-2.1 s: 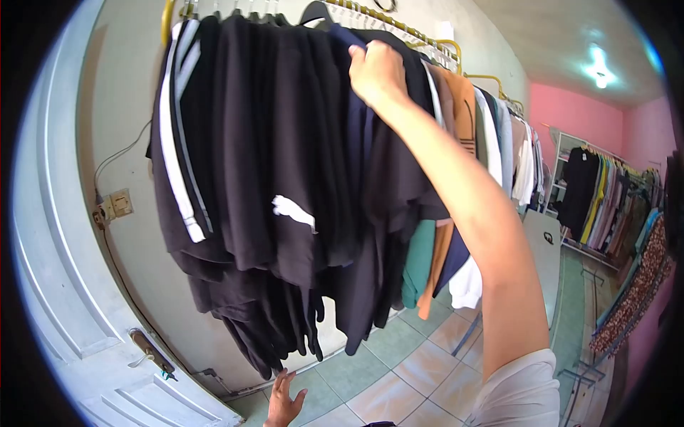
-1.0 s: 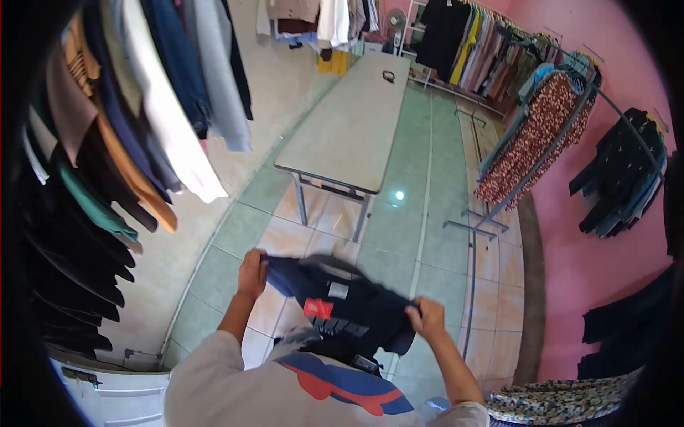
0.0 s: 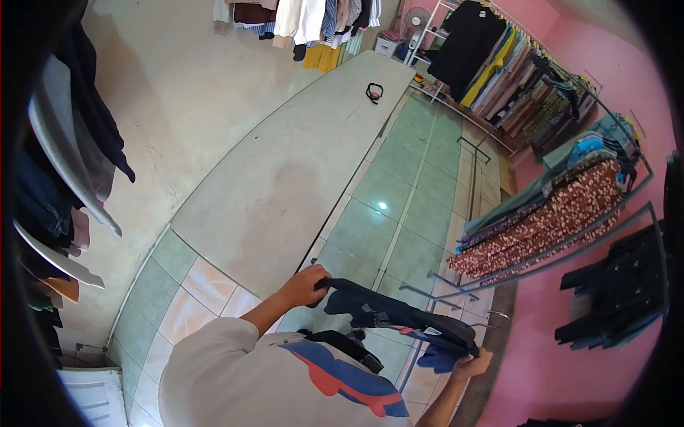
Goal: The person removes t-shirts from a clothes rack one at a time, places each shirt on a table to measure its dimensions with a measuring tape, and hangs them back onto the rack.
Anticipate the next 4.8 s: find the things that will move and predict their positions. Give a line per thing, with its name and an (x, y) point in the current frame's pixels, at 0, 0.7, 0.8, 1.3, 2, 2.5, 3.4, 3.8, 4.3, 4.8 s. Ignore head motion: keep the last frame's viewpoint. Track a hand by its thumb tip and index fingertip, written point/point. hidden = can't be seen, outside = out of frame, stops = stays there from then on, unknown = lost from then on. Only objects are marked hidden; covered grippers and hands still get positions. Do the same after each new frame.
navy Puma t-shirt on black hanger: (395, 318) (416, 210) (412, 199) (381, 141) (333, 116) (323, 127) (325, 130) (325, 134) (325, 140) (326, 145)
left hand: (326, 288)/(329, 279) (335, 233)/(334, 227) (329, 233)/(327, 230) (331, 190)/(325, 192) (269, 161)/(266, 164) (319, 160)/(303, 159) (320, 164)/(304, 162) (321, 164)/(306, 162) (288, 192)/(286, 208) (325, 190)/(316, 197)
right hand: (471, 353)/(476, 348) (467, 182)/(467, 183) (459, 170)/(460, 169) (428, 106)/(429, 103) (311, 85)/(315, 82) (345, 101)/(342, 93) (351, 97)/(350, 95) (359, 117)/(351, 108) (367, 128)/(368, 126) (380, 132)/(382, 131)

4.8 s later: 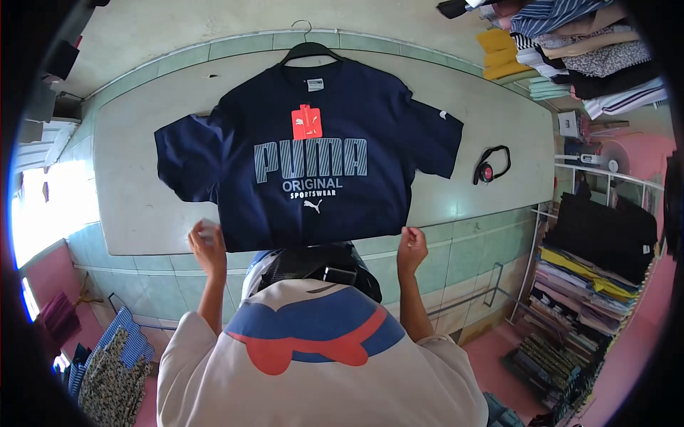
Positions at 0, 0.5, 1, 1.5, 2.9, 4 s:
retractable measuring tape with black strap: (486, 172) (486, 172) (486, 172) (486, 172) (465, 178) (389, 121)
left hand: (215, 225)/(199, 221) (228, 233)/(222, 234) (190, 156)/(175, 138) (181, 142)/(174, 140) (230, 128)/(217, 111) (214, 118)/(209, 124)
right hand: (403, 229)/(409, 229) (404, 227)/(406, 226) (451, 149)/(458, 140) (461, 144)/(473, 134) (470, 158)/(455, 161) (380, 124)/(381, 124)

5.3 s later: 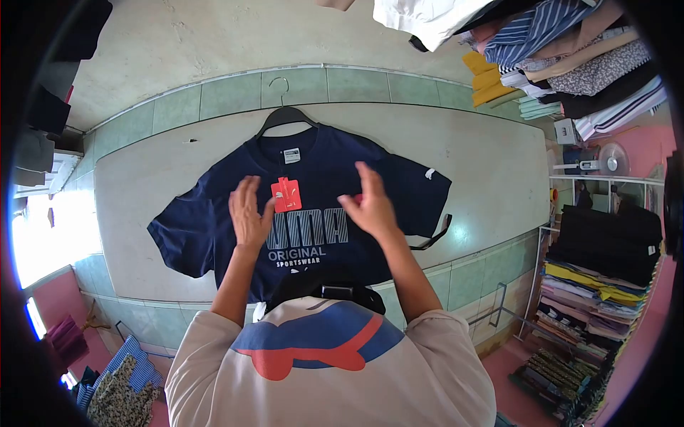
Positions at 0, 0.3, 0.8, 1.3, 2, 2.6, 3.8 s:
retractable measuring tape with black strap: (358, 200) (430, 236) (453, 249) (375, 211) (406, 178) (408, 178) (415, 230)
left hand: (271, 200)/(257, 178) (256, 212)/(235, 186) (256, 230)/(238, 203) (354, 212)/(357, 209) (327, 150)/(321, 148) (331, 150)/(325, 149) (395, 227)/(395, 225)
right hand: (343, 197)/(360, 163) (415, 222)/(429, 203) (444, 242)/(443, 238) (360, 207)/(372, 206) (395, 177)/(397, 177) (393, 178)/(398, 176) (409, 224)/(404, 226)

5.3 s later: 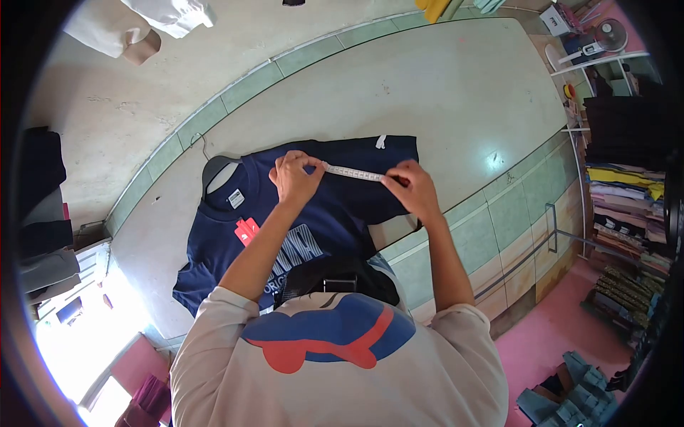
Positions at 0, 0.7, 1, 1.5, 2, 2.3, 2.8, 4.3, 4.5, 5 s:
navy Puma t-shirt on black hanger: (291, 226) (291, 226) (291, 226) (291, 226) (293, 220) (291, 213) (283, 207) (279, 203) stops
retractable measuring tape with black strap: (395, 180) (430, 137) (431, 137) (415, 147) (376, 218) (381, 228) (388, 215) (385, 171) (389, 178) (399, 203)
left hand: (322, 167)/(317, 165) (310, 144)/(304, 144) (310, 142)/(302, 144) (361, 142)/(355, 137) (338, 155)/(338, 137) (362, 199)/(359, 149) (343, 213)/(351, 141) (357, 119)/(354, 118) stops
right hand: (388, 177)/(393, 173) (422, 138)/(423, 137) (424, 138)/(425, 138) (405, 146)/(413, 125) (372, 219)/(363, 194) (377, 226)/(368, 197) (385, 218)/(377, 188) (379, 166)/(383, 168) (384, 172)/(386, 175) (395, 199)/(397, 202)

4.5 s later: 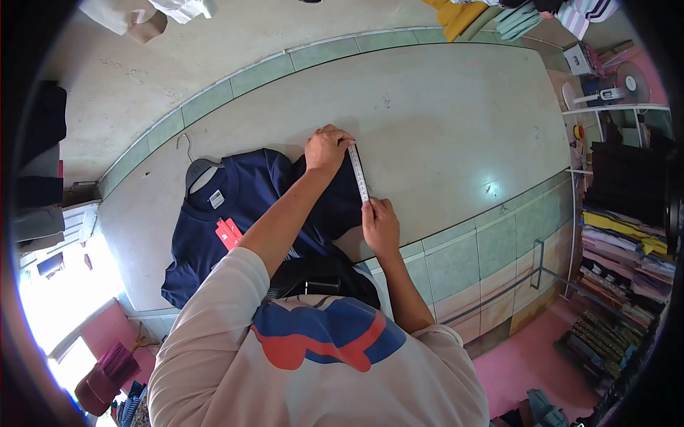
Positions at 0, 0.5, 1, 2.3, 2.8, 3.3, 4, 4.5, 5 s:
navy Puma t-shirt on black hanger: (260, 216) (260, 216) (260, 216) (229, 195) (219, 201) stops
retractable measuring tape with black strap: (370, 208) (376, 235) (373, 235) (324, 168) (306, 249) (216, 249) (242, 224) (318, 180) (319, 181)
left hand: (351, 141)/(349, 140) (349, 141)/(348, 140) (350, 141)/(347, 140) (163, 180)/(147, 168) (152, 243)/(144, 236) (213, 255)/(216, 254) (172, 243)/(172, 245) stops
right hand: (366, 203)/(368, 205) (372, 229)/(374, 232) (370, 231)/(373, 233) (302, 148)/(295, 118) (290, 248)/(302, 238) (199, 261)/(213, 247) (230, 231)/(237, 225) (318, 178)/(326, 177) (324, 178)/(329, 176)

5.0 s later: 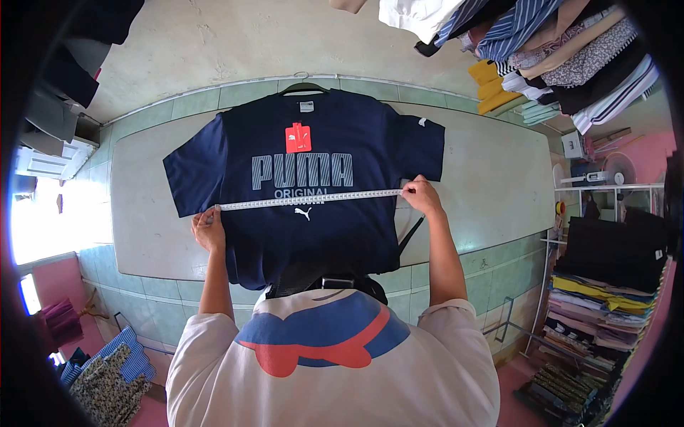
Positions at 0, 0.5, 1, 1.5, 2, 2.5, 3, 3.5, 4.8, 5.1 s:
navy Puma t-shirt on black hanger: (303, 181) (303, 181) (306, 180) (292, 200) (265, 196) (276, 175) (278, 177) (271, 178) stops
retractable measuring tape with black strap: (410, 192) (388, 203) (400, 288) (432, 231) (375, 209) (395, 230) (418, 258) (421, 250) (310, 212) (391, 203)
left hand: (218, 207)/(214, 210) (255, 208)/(251, 208) (252, 111)/(245, 101) (189, 192)/(188, 198) (178, 255)/(164, 251) (187, 229)/(178, 209) (184, 228)/(176, 210) (182, 236)/(173, 216) (168, 220)/(165, 222) (167, 221)/(158, 226)
right hand: (404, 193)/(406, 193) (374, 205)/(389, 183) (386, 278)/(398, 263) (417, 209)/(429, 218) (351, 200)/(356, 178) (382, 220)/(388, 200) (406, 249)/(412, 248) (404, 250)/(417, 242) (298, 215)/(306, 214) (381, 203)/(384, 202)

